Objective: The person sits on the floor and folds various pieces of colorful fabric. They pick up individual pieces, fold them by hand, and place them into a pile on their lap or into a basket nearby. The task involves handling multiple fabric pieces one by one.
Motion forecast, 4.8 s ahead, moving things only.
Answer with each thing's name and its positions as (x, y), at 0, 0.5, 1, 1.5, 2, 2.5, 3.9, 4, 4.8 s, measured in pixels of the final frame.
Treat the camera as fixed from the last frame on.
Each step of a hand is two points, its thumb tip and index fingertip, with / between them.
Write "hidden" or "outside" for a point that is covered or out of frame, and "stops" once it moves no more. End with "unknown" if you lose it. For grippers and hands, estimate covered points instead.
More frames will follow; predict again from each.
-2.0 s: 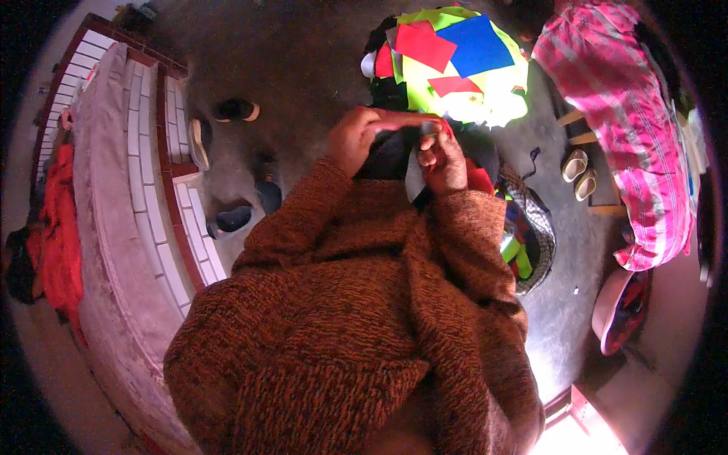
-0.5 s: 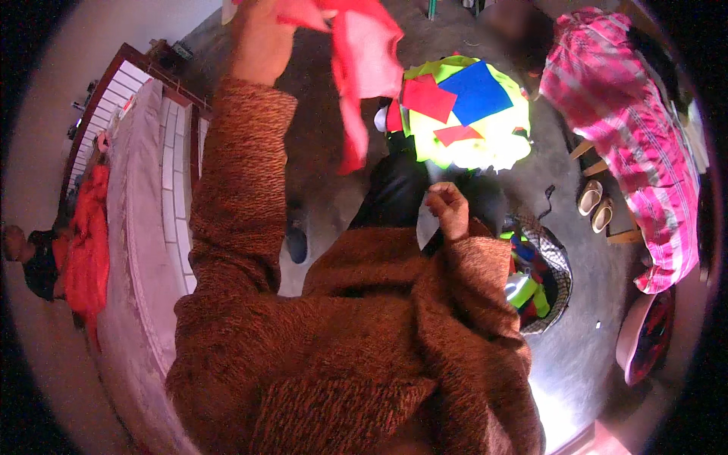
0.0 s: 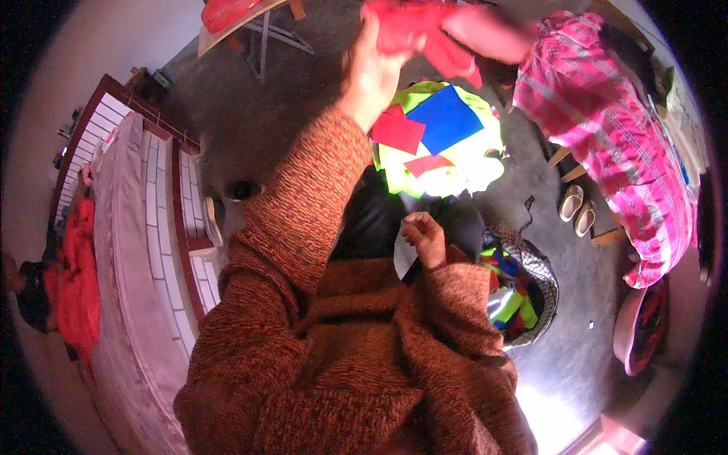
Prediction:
long red fabric piece: (438, 32) (410, 103) (422, 103) (428, 103) (432, 112) (416, 115) (429, 102) stops
large neon green fabric piece: hidden hidden hidden hidden hidden hidden (507, 304) (507, 304) (482, 296)
white fabric piece: hidden hidden hidden hidden hidden hidden (489, 301) (489, 301) (463, 296)
left hand: (368, 18)/(394, 14) (342, 94)/(332, 91) (413, 116)/(411, 101) (408, 98)/(401, 95) (419, 136)/(413, 130) (380, 97)/(376, 92) unknown
right hand: (406, 227)/(407, 221) (401, 229)/(403, 223) (405, 228)/(406, 223) (407, 228)/(407, 221) (407, 228)/(407, 222) (406, 228)/(407, 222) (490, 308)/(514, 321) (489, 310)/(516, 323) (461, 299)/(462, 298)

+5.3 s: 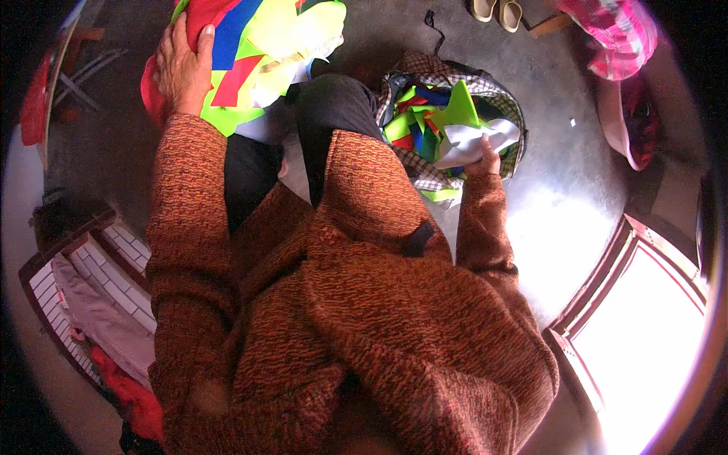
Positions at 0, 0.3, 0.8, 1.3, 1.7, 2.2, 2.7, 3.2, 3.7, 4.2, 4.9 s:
large neon green fabric piece: (460, 110) (484, 113) (330, 138) (253, 160) (223, 164) (127, 96) hidden (185, 65) (186, 70) (169, 99) (169, 99)
white fabric piece: (473, 141) (502, 144) (413, 116) (343, 144) (345, 151) (302, 173) (284, 206) (281, 207) (284, 180) (295, 169) (261, 151)
left hand: (209, 29)/(180, 15) (210, 31)/(173, 17) (306, 143)/(310, 97) (231, 158)/(248, 138) (188, 171)/(202, 131) (84, 128)/(107, 79) unknown
right hand: (483, 136)/(480, 127) (511, 139)/(509, 123) (399, 122)/(385, 91) (338, 140)/(335, 117) (338, 140)/(336, 121) (302, 167)/(296, 142) (281, 197)/(269, 187) (280, 200)/(271, 188) (284, 159)/(274, 149) (308, 121)/(277, 131) (274, 211)/(265, 128)

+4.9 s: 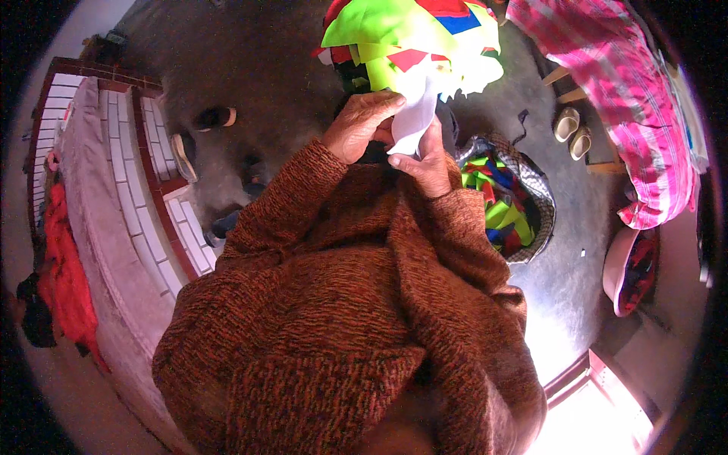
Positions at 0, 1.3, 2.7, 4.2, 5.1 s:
white fabric piece: (415, 114) outside hidden hidden (436, 11)
left hand: (397, 97)/(410, 103) (382, 106)/(384, 104) (384, 111)/(381, 106) (348, 99)/(347, 97) (309, 99)/(309, 103)
right hand: (391, 161)/(418, 103) outside (524, 189)/(526, 183) (459, 246)/(469, 242) (483, 225)/(496, 216)

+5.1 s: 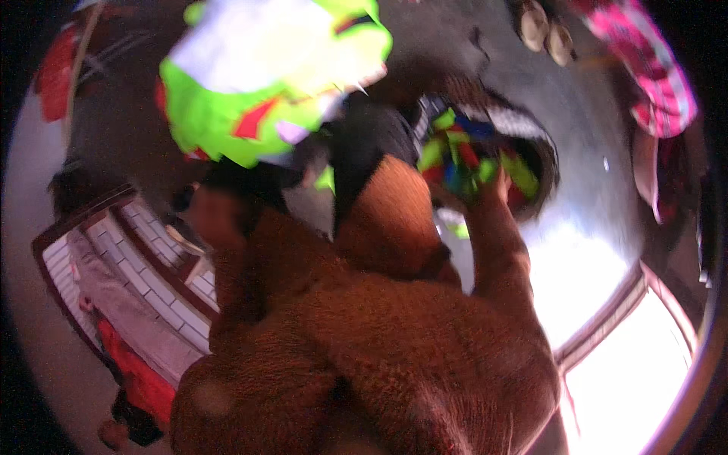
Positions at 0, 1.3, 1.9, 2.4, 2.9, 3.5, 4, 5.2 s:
pale pink oval fabric piece: hidden hidden (450, 139) (426, 149) (258, 198) (242, 214) (232, 197) (250, 208)
small neon green fabric piece: hidden hidden (454, 174) (400, 157) (255, 228) (244, 245) (263, 244) (276, 246)
left hand: (217, 191)/(220, 193) (237, 186)/(234, 184) (237, 186)/(235, 183) (242, 183)/(243, 179) (246, 191)/(245, 188) (212, 216)/(225, 197) (230, 217)/(225, 193) (226, 199)/(223, 186)
right hand: (478, 185)/(489, 168) (443, 157)/(456, 140) (472, 145)/(480, 119) (443, 151)/(421, 88) (269, 201)/(237, 171) (248, 215)/(235, 186) (253, 202)/(245, 189) (268, 216)/(263, 210)

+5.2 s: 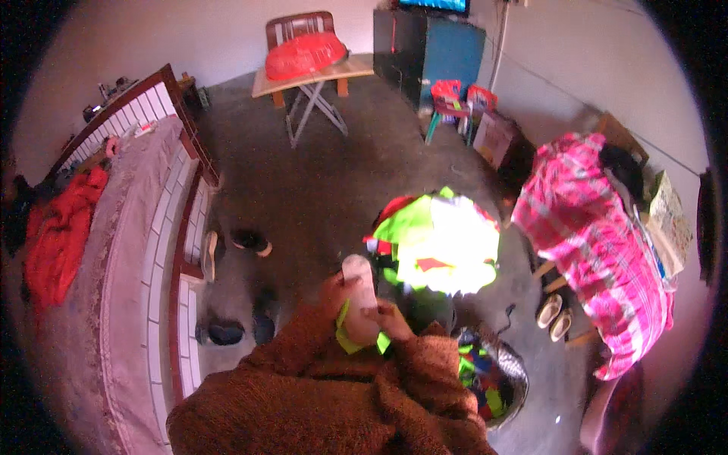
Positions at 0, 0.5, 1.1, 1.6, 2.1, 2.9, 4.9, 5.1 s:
pale pink oval fabric piece: (359, 299) (358, 303) (382, 302) (379, 300) (371, 303) (373, 304) (395, 297) (392, 294)
small neon green fabric piece: (347, 333) (340, 329) (352, 316) (328, 282) (404, 189) (406, 224) (416, 232) (416, 232)
left hand: (357, 280)/(359, 273) (341, 270)/(347, 267) (356, 298)/(356, 293) (322, 264)/(325, 263) (393, 176)/(400, 172) (391, 216)/(386, 207) (377, 317)/(384, 296) (376, 300)/(378, 290)
right hand: (364, 313)/(361, 308) (366, 312)/(361, 304) (395, 295)/(384, 281) (389, 294)/(385, 290) (378, 304)/(373, 301) (380, 300)/(375, 296) (409, 288)/(406, 279) (418, 288)/(419, 276)

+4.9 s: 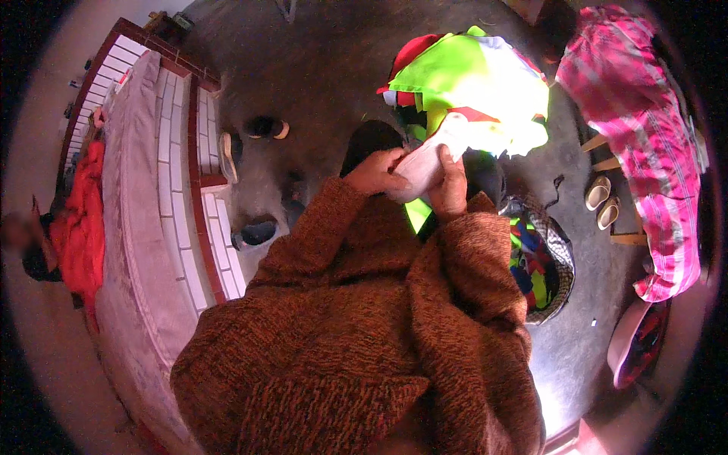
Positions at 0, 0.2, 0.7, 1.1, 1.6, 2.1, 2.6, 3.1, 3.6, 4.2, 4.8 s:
pale pink oval fabric piece: (428, 159) (423, 156) (466, 23) (425, 43) (435, 43) stops
left hand: (408, 185)/(415, 158) (404, 165)/(407, 152) (458, 20)/(461, 10) (410, 46)/(409, 41) (479, 74)/(483, 49) (470, 86)/(479, 56) (472, 93)/(476, 57) (474, 96)/(477, 61) (479, 97)/(479, 61) (487, 100)/(487, 65) unknown
right hand: (444, 148)/(440, 137) (455, 148)/(455, 133) (463, 151)/(461, 133) (453, 151)/(447, 139) (488, 177)/(480, 163) (515, 270)/(521, 268) (505, 283)/(508, 282) (495, 269)/(499, 270) (502, 274)/(507, 275) (536, 277)/(545, 280) (540, 229)/(551, 225)

